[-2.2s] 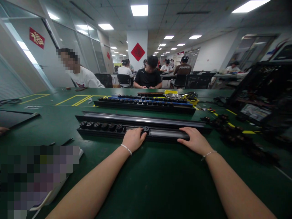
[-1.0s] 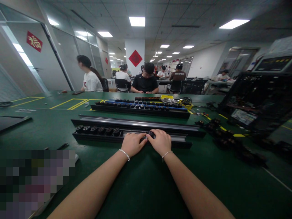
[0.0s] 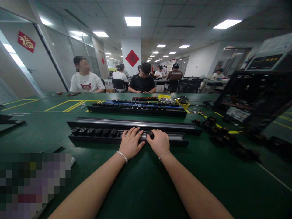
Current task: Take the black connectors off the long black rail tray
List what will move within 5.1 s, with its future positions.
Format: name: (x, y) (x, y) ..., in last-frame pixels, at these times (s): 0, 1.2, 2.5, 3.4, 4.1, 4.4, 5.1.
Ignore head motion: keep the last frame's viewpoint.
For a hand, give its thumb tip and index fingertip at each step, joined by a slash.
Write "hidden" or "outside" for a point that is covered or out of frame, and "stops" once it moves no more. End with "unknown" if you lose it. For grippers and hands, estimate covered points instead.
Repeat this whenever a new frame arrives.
black connector: (151, 134) (163, 134) (173, 134) (176, 134) (182, 133) (184, 134) (188, 134)
right hand: (149, 135)/(150, 134) (161, 135)/(162, 135) (172, 135)/(174, 136) (174, 135)/(176, 134) (179, 135)/(182, 135) (181, 135)/(184, 135) (184, 135)/(188, 136)

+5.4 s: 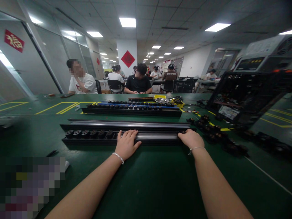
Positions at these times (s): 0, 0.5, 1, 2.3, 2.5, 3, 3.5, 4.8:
black connector: (109, 134) (109, 134) (109, 134) hidden hidden (118, 133) (121, 133) (128, 133)
left hand: (140, 141)/(139, 132) (140, 141)/(138, 131) (138, 140)/(137, 132) (115, 133)/(108, 135) (115, 133)/(109, 135) (119, 134)/(114, 136) (123, 134)/(118, 136) (130, 136)/(125, 136)
right hand: (180, 134)/(185, 135) (196, 135)/(200, 137) (214, 139)/(220, 143) (167, 134)/(165, 131) stops

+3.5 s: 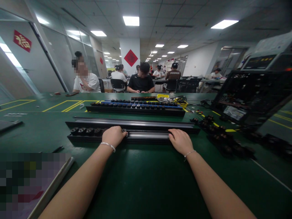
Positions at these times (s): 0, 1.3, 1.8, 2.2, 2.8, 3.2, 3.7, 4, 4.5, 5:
black connector: (124, 131) (131, 132) (134, 133) (137, 133) (139, 134) (141, 133) (143, 134) (144, 134) (148, 133) (150, 133)
left hand: (127, 132)/(121, 135) (133, 135)/(128, 135) (135, 136)/(130, 135) (137, 138)/(133, 135) (139, 140)/(136, 136) (140, 141)/(138, 135) (141, 142)/(140, 134) (141, 142)/(140, 134) (142, 145)/(143, 135) (143, 148)/(145, 135)
right hand: (170, 134)/(168, 131) (170, 134)/(168, 131) (170, 134)/(168, 131) (170, 134)/(168, 131) (170, 134)/(168, 131) (170, 134)/(168, 131) (170, 134)/(168, 131) (168, 134)/(167, 130) (149, 137)/(149, 130) (148, 134)/(150, 129)

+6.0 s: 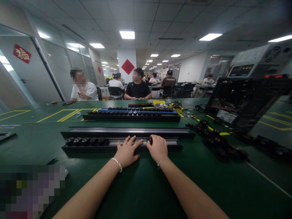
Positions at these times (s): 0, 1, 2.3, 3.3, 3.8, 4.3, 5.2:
black connector: (151, 141) (158, 139) (167, 139) (169, 138) (171, 138) (175, 138) (177, 138)
right hand: (149, 141)/(150, 138) (157, 141)/(157, 139) (166, 141)/(165, 138) (168, 140)/(167, 138) (169, 140)/(169, 138) (172, 140)/(173, 136) (175, 140)/(176, 137)

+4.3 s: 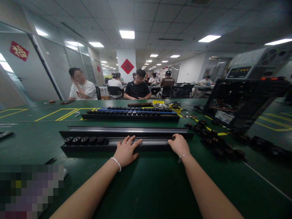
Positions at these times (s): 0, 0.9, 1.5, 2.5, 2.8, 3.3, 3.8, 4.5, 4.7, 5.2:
right hand: (171, 140)/(172, 136) (174, 140)/(175, 137) (176, 139)/(178, 136) (192, 145)/(193, 143) (200, 146)/(203, 144) (169, 136)/(170, 138) (164, 139)/(163, 138) (167, 140)/(164, 137) stops

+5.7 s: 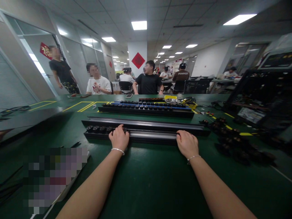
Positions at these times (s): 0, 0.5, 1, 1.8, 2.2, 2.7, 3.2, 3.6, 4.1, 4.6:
black connector: hidden (125, 130) (128, 131) (133, 131) (135, 132) (137, 131) (139, 132) (141, 132) (142, 132) (146, 133)
left hand: (125, 132)/(123, 125) (126, 132)/(123, 129) (130, 132)/(126, 129) (134, 133)/(131, 130) (136, 133)/(132, 129) (139, 135)/(135, 129) (141, 136)/(137, 130) (142, 137)/(138, 129) (144, 137)/(140, 130) (147, 138)/(143, 130)
right hand: (179, 135)/(176, 133) (179, 135)/(176, 133) (179, 135)/(176, 133) (178, 135)/(176, 133) (178, 135)/(177, 133) (178, 135)/(177, 133) (178, 135)/(176, 133) (178, 135)/(176, 133) (173, 135)/(172, 133) (167, 136)/(166, 133)

